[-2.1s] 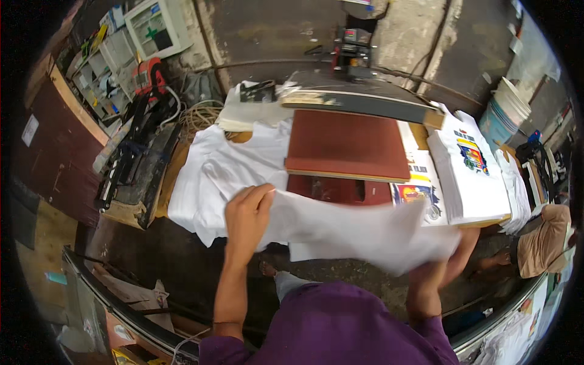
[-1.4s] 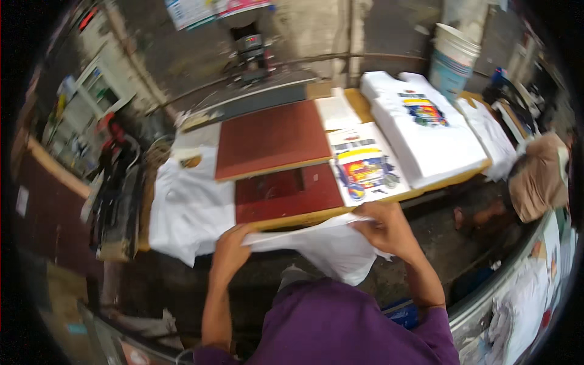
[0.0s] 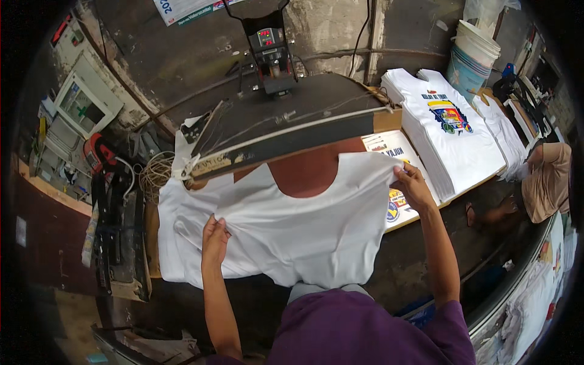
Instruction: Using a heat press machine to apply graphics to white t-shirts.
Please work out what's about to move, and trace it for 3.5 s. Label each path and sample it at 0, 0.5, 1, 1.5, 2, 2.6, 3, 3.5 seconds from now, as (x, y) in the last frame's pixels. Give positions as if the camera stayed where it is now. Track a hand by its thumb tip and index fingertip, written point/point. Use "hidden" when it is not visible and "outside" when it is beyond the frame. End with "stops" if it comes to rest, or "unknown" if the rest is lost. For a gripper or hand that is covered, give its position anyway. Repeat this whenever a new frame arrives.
plain white sleeveless shirt: (306, 228) (324, 270) (326, 255) (311, 212) (301, 184) (305, 192) (302, 184) (306, 186)
left hand: (223, 222)/(225, 215) (217, 277)/(209, 257) (225, 272)/(199, 243) unknown
right hand: (394, 171)/(387, 173) (428, 211)/(424, 191) (422, 214)/(423, 173) unknown

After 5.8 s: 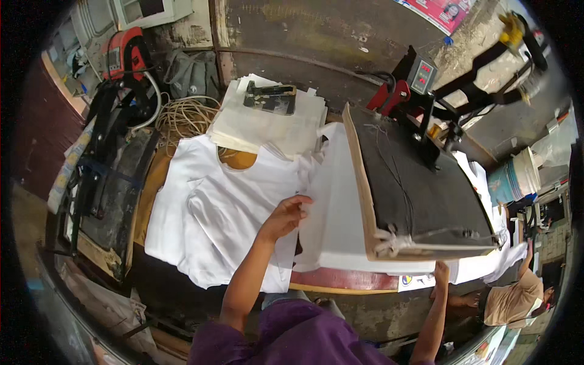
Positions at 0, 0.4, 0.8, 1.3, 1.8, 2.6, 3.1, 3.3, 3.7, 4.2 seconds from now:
plain white sleeveless shirt: (333, 214) (370, 242) (410, 249) (396, 254) (369, 259) (331, 209) (396, 253) (389, 283) stops
printed transfer sheet: (416, 281) (416, 281) (416, 281) (416, 281) (416, 281) (416, 281) (416, 281) (416, 281) (422, 261) (458, 273)
left hand: (307, 208)/(315, 189) (278, 219)/(278, 189) (264, 209)/(273, 178) (267, 215)/(278, 184) (297, 205)/(304, 181) (309, 201)/(314, 185) (269, 215)/(262, 187) (259, 231)/(256, 209) (284, 301)/(285, 291) (385, 318)/(385, 303)
right hand: (434, 264)/(432, 264) (420, 225)/(411, 219) (433, 244)/(438, 226) (435, 246)/(436, 231) (439, 252)/(439, 245) (437, 246)/(438, 241) (434, 241)/(434, 232) (426, 255)/(431, 246) (405, 288)/(407, 280) (441, 289)/(440, 289)

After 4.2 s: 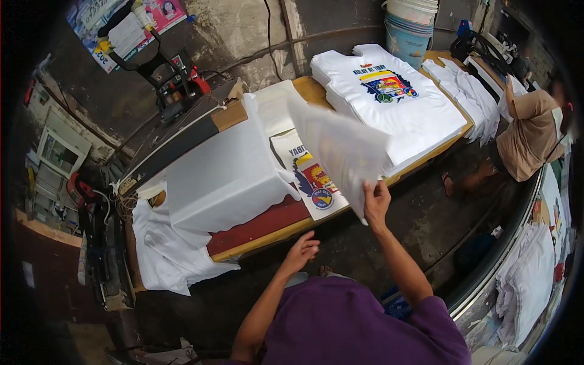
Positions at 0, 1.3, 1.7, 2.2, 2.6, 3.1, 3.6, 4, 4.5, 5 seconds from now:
printed transfer sheet: (342, 153) (166, 237) (216, 201) (210, 173) (215, 180) (216, 172) (226, 178) (223, 177) (214, 182) (215, 183)
left hand: (316, 250)/(314, 235) (162, 231)/(158, 213) (194, 221)/(188, 210) (191, 190)/(186, 178) (221, 191)/(220, 183) (216, 174)/(212, 165) (205, 132)/(201, 122) (212, 133)/(207, 123) (200, 147)/(197, 138) (192, 213)/(191, 203)
right hand: (365, 184)/(367, 185) (286, 186)/(280, 164) (288, 200)/(282, 190) (262, 158)/(265, 153) (197, 150)/(201, 137) (216, 135)/(223, 120) (223, 147)/(228, 134) (217, 140)/(220, 129) (198, 136)/(196, 123) (210, 157)/(213, 144)

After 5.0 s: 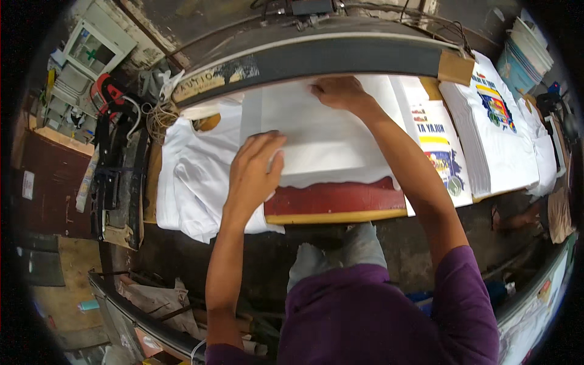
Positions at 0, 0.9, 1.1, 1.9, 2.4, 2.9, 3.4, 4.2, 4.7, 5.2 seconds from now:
printed transfer sheet: (319, 128) (332, 122) (332, 122) (332, 122) (332, 122) (332, 122) (332, 122) hidden hidden hidden
black heat press upper platen with handle: (319, 47) (319, 47) (319, 47) (319, 47) (319, 47) (324, 38) (319, 55) (329, 92) (330, 89) (336, 85)
left hand: (280, 160)/(283, 144) (282, 176)/(273, 144) (282, 177)/(272, 144) (281, 180)/(272, 148) (281, 176)/(274, 150) (299, 252)/(299, 249) (260, 249)/(260, 245) (352, 78)/(359, 54) (343, 64)/(338, 68) (324, 75)/(321, 66)
right hand: (313, 91)/(318, 77) (393, 165)/(402, 140) (394, 166)/(405, 140) (394, 173)/(402, 149) (406, 172)/(416, 148) unknown

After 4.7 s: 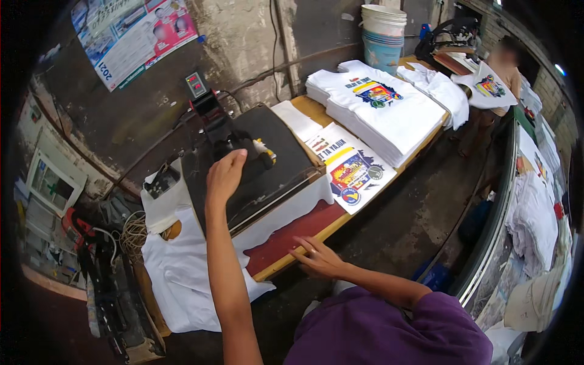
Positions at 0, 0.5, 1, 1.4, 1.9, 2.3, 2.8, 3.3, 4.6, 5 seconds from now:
left hand: (242, 152)/(242, 153) (236, 162)/(232, 157) (242, 155)/(235, 168) (239, 152)/(232, 159) (243, 151)/(235, 157) (239, 155)/(232, 160) stops
right hand: (304, 266)/(293, 249) (459, 241)/(465, 235) (486, 234)/(498, 221) (482, 226)/(486, 210) (373, 207)/(373, 205) (417, 235)/(415, 232) (365, 208)/(366, 207) (366, 202)/(361, 188) (371, 195)/(373, 193) (370, 196)/(370, 195)

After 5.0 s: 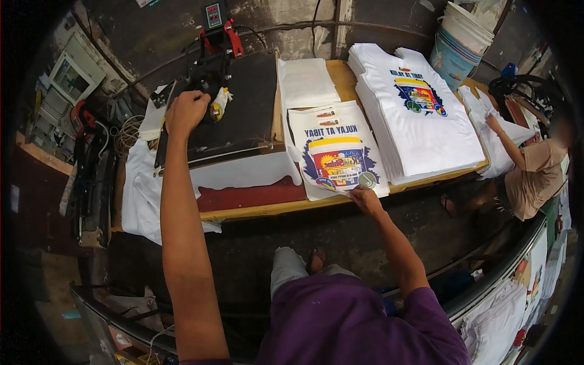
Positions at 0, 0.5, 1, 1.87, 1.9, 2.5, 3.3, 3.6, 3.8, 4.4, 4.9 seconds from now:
printed transfer sheet: (335, 153) (342, 150) (343, 136) (337, 154) stops
left hand: (206, 97)/(203, 100) (206, 97)/(203, 100) (208, 97)/(204, 99) (207, 96)/(204, 98) (207, 96)/(205, 98) (207, 97)/(204, 98) (204, 101)/(202, 103) (198, 97)/(197, 101) (198, 99)/(195, 105) (191, 102)/(191, 106) (191, 101)/(190, 108)
right hand: (349, 197)/(350, 195) (369, 177)/(369, 175) (374, 175)/(374, 170) (349, 202)/(350, 195) (349, 200)/(350, 195) (351, 198)/(351, 195) (383, 242)/(384, 231) (454, 298)/(463, 294) (453, 310)/(467, 310) stops

